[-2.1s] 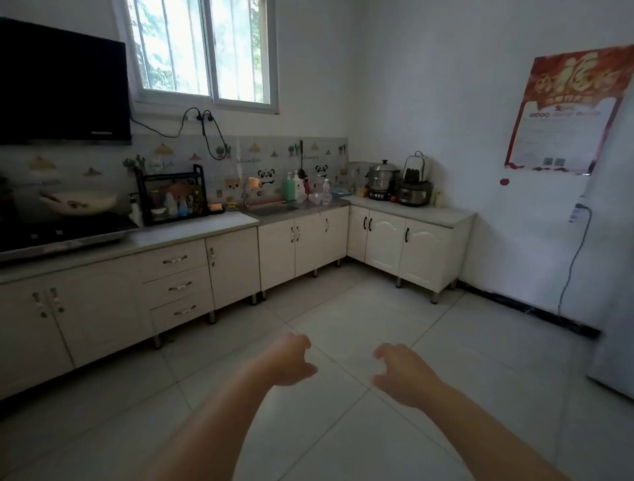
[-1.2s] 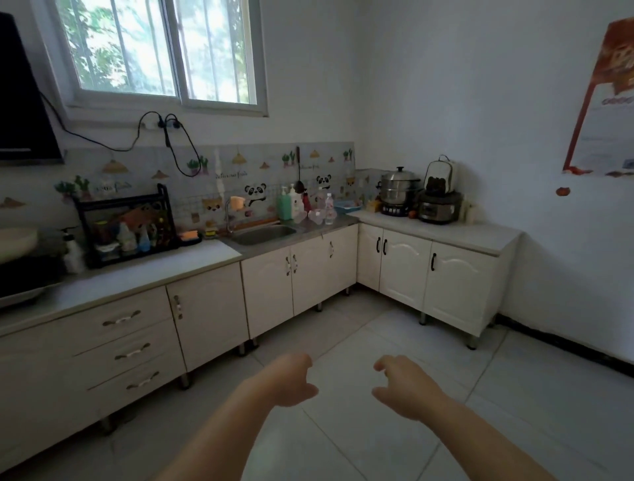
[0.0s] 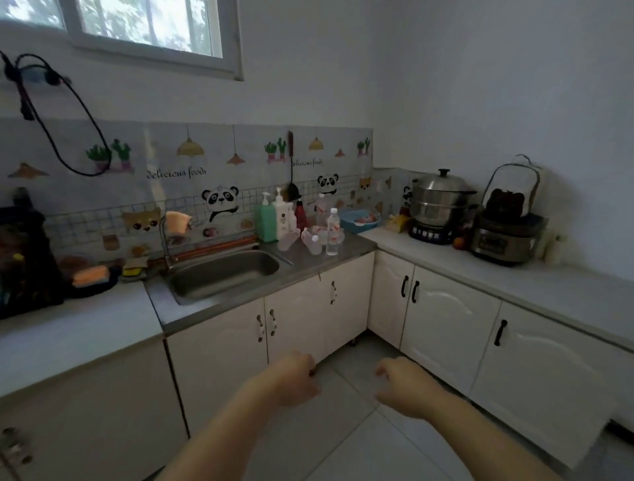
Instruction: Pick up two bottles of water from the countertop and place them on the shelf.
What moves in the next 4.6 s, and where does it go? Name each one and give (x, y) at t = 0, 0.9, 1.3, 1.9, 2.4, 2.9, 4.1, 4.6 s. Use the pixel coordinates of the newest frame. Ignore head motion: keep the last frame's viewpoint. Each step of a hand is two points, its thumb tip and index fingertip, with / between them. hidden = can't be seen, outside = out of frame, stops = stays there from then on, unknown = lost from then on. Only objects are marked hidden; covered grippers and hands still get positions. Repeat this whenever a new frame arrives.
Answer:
clear water bottle with red label: (308, 241) (308, 241) (308, 241) (308, 241) (308, 241) (309, 240) (309, 221) (304, 194)
clear water bottle with red label: (324, 238) (324, 238) (324, 238) (324, 238) (324, 238) (328, 239) (321, 214) (315, 197)
left hand: (317, 383)/(310, 362) (327, 245)/(324, 242) (319, 228)/(319, 228) (312, 222)/(311, 222) (310, 227)/(310, 230) (314, 233)/(303, 233) (312, 219)/(306, 215) (309, 194)/(299, 188)
right hand: (375, 390)/(378, 370) (350, 246)/(350, 242) (347, 228)/(347, 228) (341, 219)/(338, 220) (332, 227)/(325, 225) (329, 238)/(321, 233) (324, 217)/(323, 210) (316, 199)/(314, 195)

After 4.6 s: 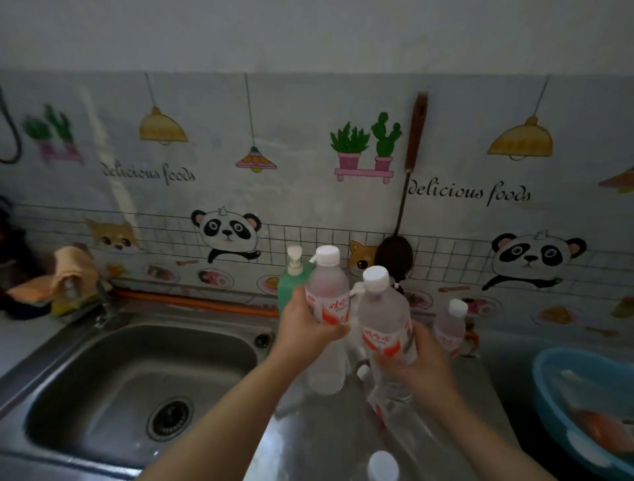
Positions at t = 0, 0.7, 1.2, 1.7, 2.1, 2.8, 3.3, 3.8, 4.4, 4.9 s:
clear water bottle with red label: (327, 320) (147, 310) outside outside outside outside outside outside outside outside
clear water bottle with red label: (387, 332) (257, 267) (9, 294) outside outside outside outside outside outside outside
left hand: (350, 325)/(325, 291) (179, 306)/(142, 272) outside outside outside outside outside outside outside outside
right hand: (369, 353)/(386, 324) (229, 293)/(253, 259) outside/(6, 287) outside outside outside outside outside outside outside

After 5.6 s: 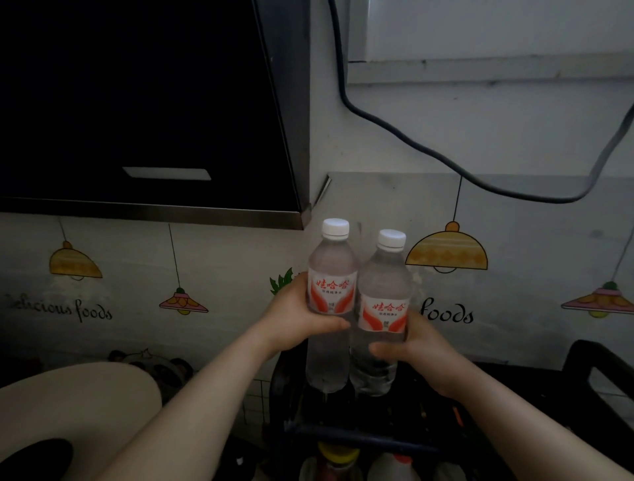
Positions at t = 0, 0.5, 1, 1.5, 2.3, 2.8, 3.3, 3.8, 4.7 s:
left hand: (349, 323)/(338, 282) (353, 328)/(336, 283) (359, 364)/(316, 296) outside unknown
right hand: (367, 352)/(367, 310) (366, 357)/(373, 326) (416, 403)/(429, 332) outside unknown

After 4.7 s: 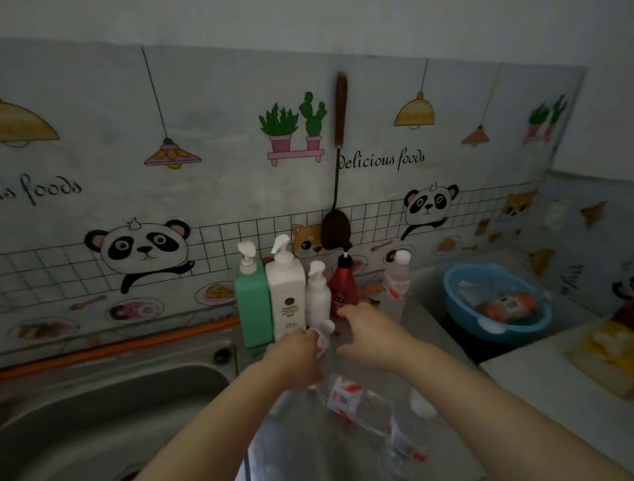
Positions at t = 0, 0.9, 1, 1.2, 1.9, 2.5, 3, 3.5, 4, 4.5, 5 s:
clear water bottle with red label: (305, 359) (297, 360) (297, 362) (296, 362) (306, 335) (263, 284) outside hidden hidden hidden hidden
clear water bottle with red label: (357, 404) (357, 399) (354, 401) (351, 404) (364, 340) (326, 266) (72, 326) hidden hidden hidden hidden
left hand: (323, 375)/(315, 340) (314, 351)/(300, 335) (314, 353)/(300, 336) (316, 359)/(299, 341) (323, 339)/(305, 319) (290, 285)/(255, 266) (6, 380)/outside unknown
right hand: (337, 344)/(337, 317) (348, 408)/(346, 386) (345, 412)/(343, 389) (346, 414)/(344, 392) (352, 351)/(354, 320) (304, 280)/(313, 242) (31, 352)/(64, 271) unknown

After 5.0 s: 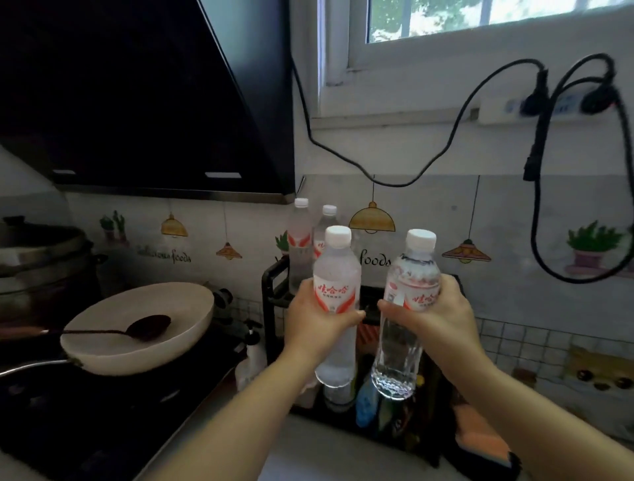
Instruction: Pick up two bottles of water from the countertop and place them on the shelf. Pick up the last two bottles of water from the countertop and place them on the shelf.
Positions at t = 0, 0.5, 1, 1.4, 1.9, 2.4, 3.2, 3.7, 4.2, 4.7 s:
clear water bottle with red label: (337, 306) (359, 255) (368, 262) (372, 265) (366, 260) (360, 258) stops
clear water bottle with red label: (406, 314) (397, 249) (396, 249) (389, 253) (388, 252) (383, 255) stops
left hand: (364, 312)/(336, 284) (375, 253)/(355, 231) (380, 255)/(361, 236) (379, 256)/(360, 238) (368, 270)/(345, 233) (361, 291)/(345, 244) (357, 283)/(345, 243) (364, 306)/(365, 286) (395, 427)/(401, 402) outside
right hand: (380, 303)/(413, 276) (376, 238)/(404, 217) (377, 241)/(402, 224) (375, 247)/(394, 233) (375, 271)/(382, 256) (374, 284)/(384, 268) (370, 287)/(384, 272) (389, 310)/(393, 287) (442, 465)/(452, 426) outside

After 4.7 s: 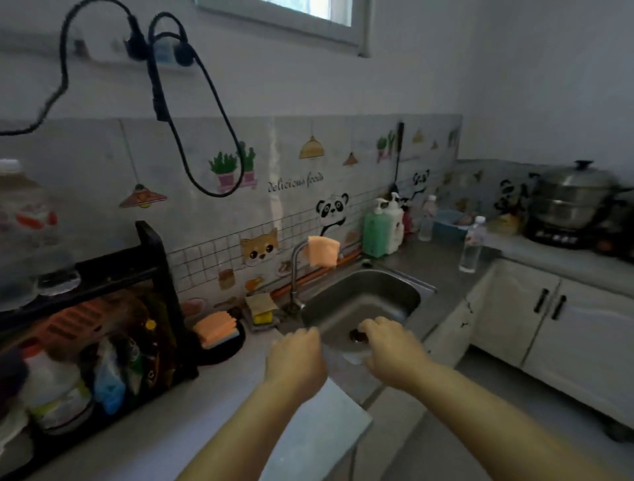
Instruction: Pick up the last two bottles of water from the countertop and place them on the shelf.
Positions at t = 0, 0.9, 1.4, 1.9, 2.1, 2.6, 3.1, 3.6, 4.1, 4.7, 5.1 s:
clear water bottle with red label: (473, 245) (473, 245) (473, 245) (473, 245) (471, 244) (465, 247) (440, 226) (424, 219) (417, 220) (426, 231) (448, 263)
clear water bottle with red label: (427, 218) (427, 218) (427, 218) (427, 218) (427, 218) (427, 218) (427, 218) (426, 219) (424, 220) (429, 220) (444, 241)
left hand: (324, 351)/(320, 335) (541, 295)/(530, 287) (518, 248)/(512, 243) (502, 239)/(486, 230) (498, 240)/(473, 230) (484, 237)/(473, 231) (457, 214)/(447, 208) (439, 205)/(429, 200) (433, 206)/(421, 202) (439, 214)/(433, 209) (460, 240)/(458, 235)
right hand: (364, 350)/(359, 327) (576, 302)/(564, 287) (550, 245)/(541, 236) (526, 227)/(516, 221) (516, 223)/(507, 216) (485, 220)/(476, 218) (453, 212)/(449, 210) (431, 214)/(425, 205) (429, 214)/(423, 207) (441, 217)/(431, 205) (461, 234)/(442, 222)

